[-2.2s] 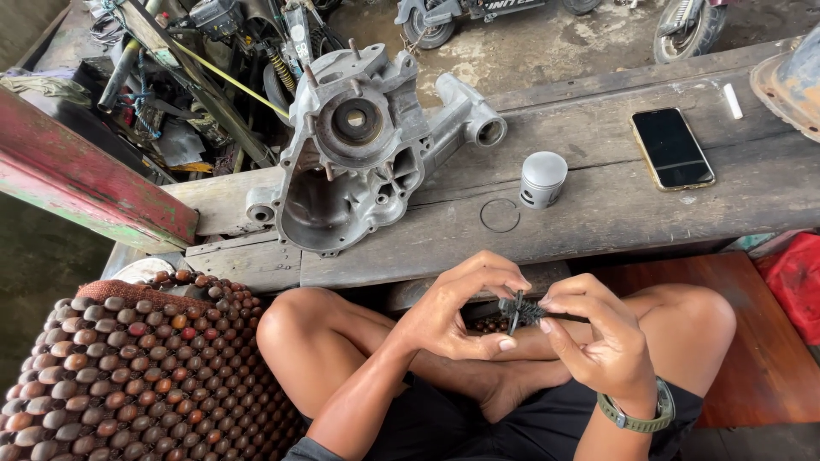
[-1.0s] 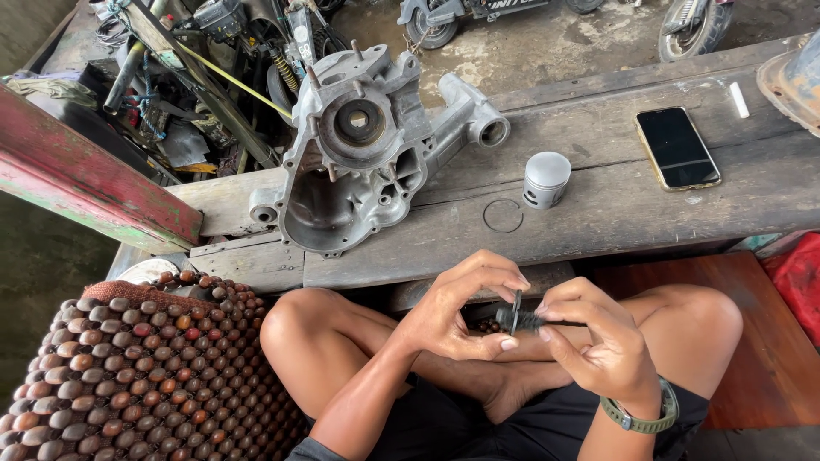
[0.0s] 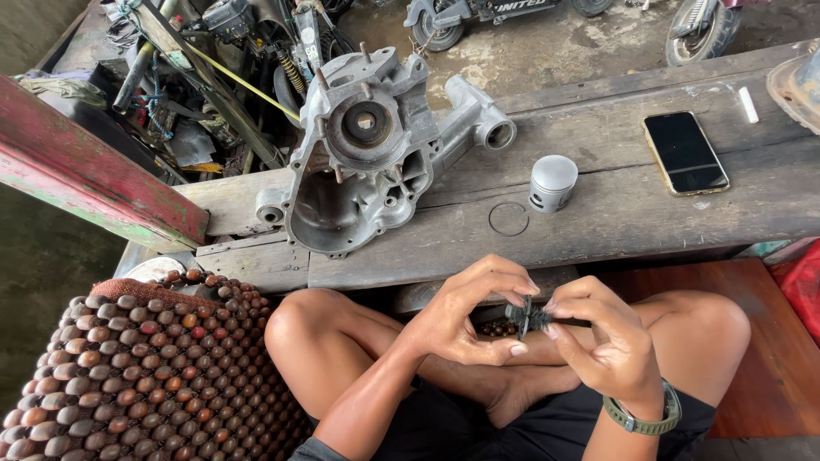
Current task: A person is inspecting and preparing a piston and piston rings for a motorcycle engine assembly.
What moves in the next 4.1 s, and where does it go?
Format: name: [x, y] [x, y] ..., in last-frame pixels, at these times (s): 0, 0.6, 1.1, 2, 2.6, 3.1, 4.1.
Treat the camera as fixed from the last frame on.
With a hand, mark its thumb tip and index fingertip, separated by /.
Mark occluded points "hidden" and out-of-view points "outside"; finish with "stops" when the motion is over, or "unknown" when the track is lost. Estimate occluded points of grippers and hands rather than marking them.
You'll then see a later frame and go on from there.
small black cleaning brush: [546, 318] [543, 316] [543, 326] [550, 315] [553, 318] [554, 298] [562, 300]
left hand: [524, 347]/[535, 290] [522, 348]/[533, 291] [520, 348]/[529, 288] [523, 347]/[532, 288] [521, 349]/[533, 281] [526, 350]/[533, 286] [537, 337]/[522, 270]
right hand: [552, 325]/[555, 312] [552, 325]/[556, 310] [551, 332]/[550, 319] [556, 322]/[560, 310] [557, 324]/[561, 312] [561, 310]/[561, 295] [553, 300]/[550, 287]

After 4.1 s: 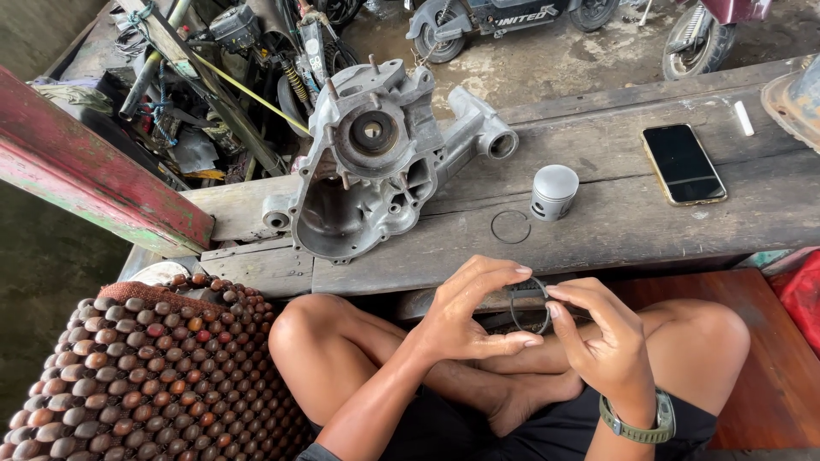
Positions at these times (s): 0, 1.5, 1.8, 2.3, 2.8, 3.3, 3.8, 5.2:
thin metal piston ring: [529, 306] [526, 299] [523, 297] [522, 299] [528, 295] [541, 289] [539, 292] [541, 299]
left hand: [540, 341]/[525, 275] [539, 325]/[519, 267] [531, 322]/[518, 265] [537, 329]/[514, 262] [538, 331]/[512, 253] [541, 326]/[524, 262] stops

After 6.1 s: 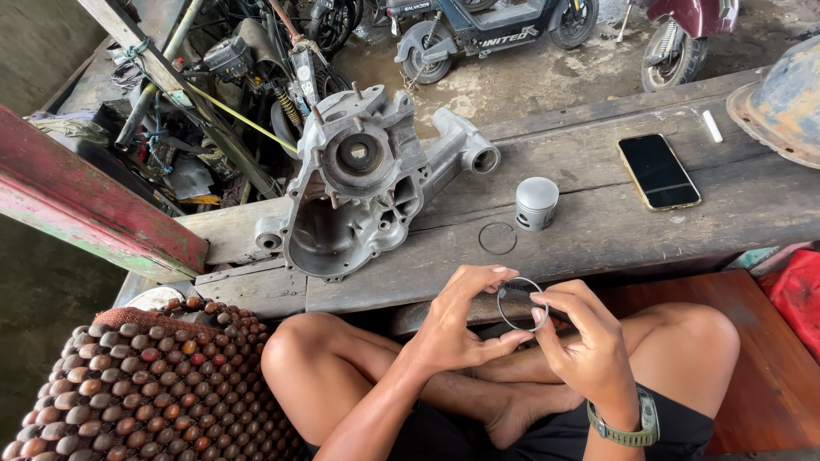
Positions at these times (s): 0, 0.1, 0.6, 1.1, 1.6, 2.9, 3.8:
small black cleaning brush: [551, 309] [551, 310] [553, 312] [548, 321] [545, 321] [534, 319] [529, 322]
left hand: [528, 334]/[505, 275] [527, 335]/[506, 278] [529, 344]/[514, 279] [524, 355]/[500, 276] [522, 356]/[504, 280] [518, 348]/[513, 286] [509, 348]/[505, 287]
right hand: [540, 309]/[534, 299] [542, 308]/[536, 298] [542, 310]/[539, 301] [538, 319]/[530, 308] [535, 320]/[527, 308] [535, 317]/[525, 306] [533, 328]/[520, 316]

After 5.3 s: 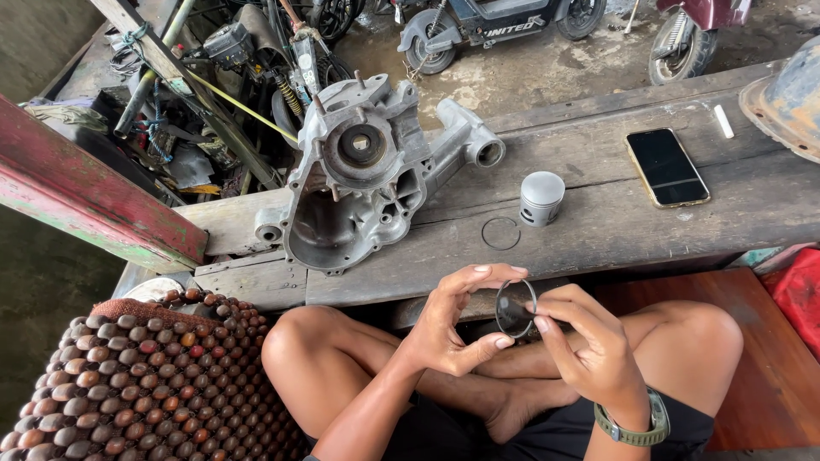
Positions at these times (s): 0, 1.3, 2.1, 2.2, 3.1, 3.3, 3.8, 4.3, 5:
thin metal piston ring: [515, 309] [497, 309] [494, 305] [495, 304] [493, 290] stops
left hand: [509, 339]/[488, 271] [498, 335]/[505, 286] [499, 331]/[508, 286] [500, 333]/[508, 281] [489, 318]/[506, 273] [487, 316]/[512, 279] [479, 311]/[512, 283] [484, 314]/[501, 288] [489, 323]/[505, 273]

